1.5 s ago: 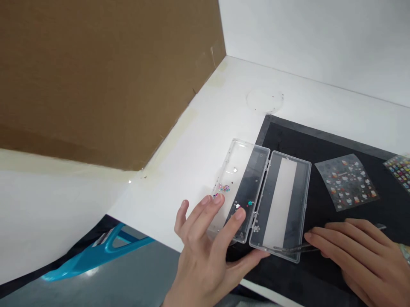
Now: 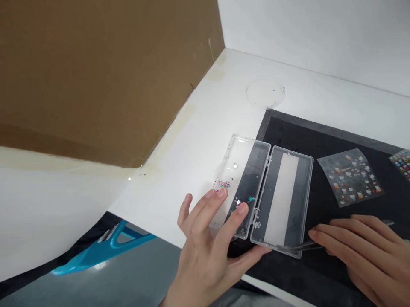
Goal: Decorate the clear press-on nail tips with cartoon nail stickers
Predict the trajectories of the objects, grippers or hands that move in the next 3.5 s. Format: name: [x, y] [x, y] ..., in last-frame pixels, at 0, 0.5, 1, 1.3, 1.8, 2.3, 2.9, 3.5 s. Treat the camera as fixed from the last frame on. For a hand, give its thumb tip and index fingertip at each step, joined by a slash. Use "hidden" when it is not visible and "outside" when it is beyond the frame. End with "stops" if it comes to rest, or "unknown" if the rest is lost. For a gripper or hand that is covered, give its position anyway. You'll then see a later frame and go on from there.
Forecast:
right hand: [340, 256]/[309, 239] [337, 254]/[304, 236] [340, 255]/[307, 238] [339, 255]/[306, 239] [338, 253]/[307, 239] [338, 244]/[308, 236] stops

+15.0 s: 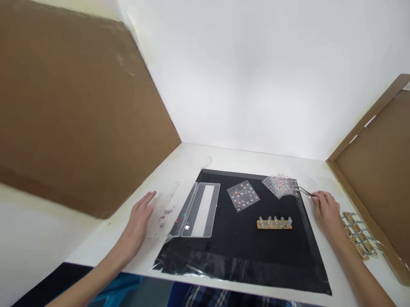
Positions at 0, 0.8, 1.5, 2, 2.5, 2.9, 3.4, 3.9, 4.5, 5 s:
clear hinged plastic case: [188, 210] [188, 210] [188, 210] [187, 219] [179, 235] [176, 240] [189, 231] [201, 233] stops
metal tweezers: [311, 195] [313, 190] hidden hidden [261, 192] [232, 206] [221, 199] [221, 203] [225, 201] [224, 202]
left hand: [148, 209]/[151, 190] [177, 186]/[176, 174] [184, 168]/[189, 169] [202, 184]/[206, 182] [203, 191]/[210, 185] [206, 201]/[215, 194] [198, 190]/[203, 194] [200, 197]/[209, 187] [200, 197]/[207, 190] [199, 198]/[207, 190]

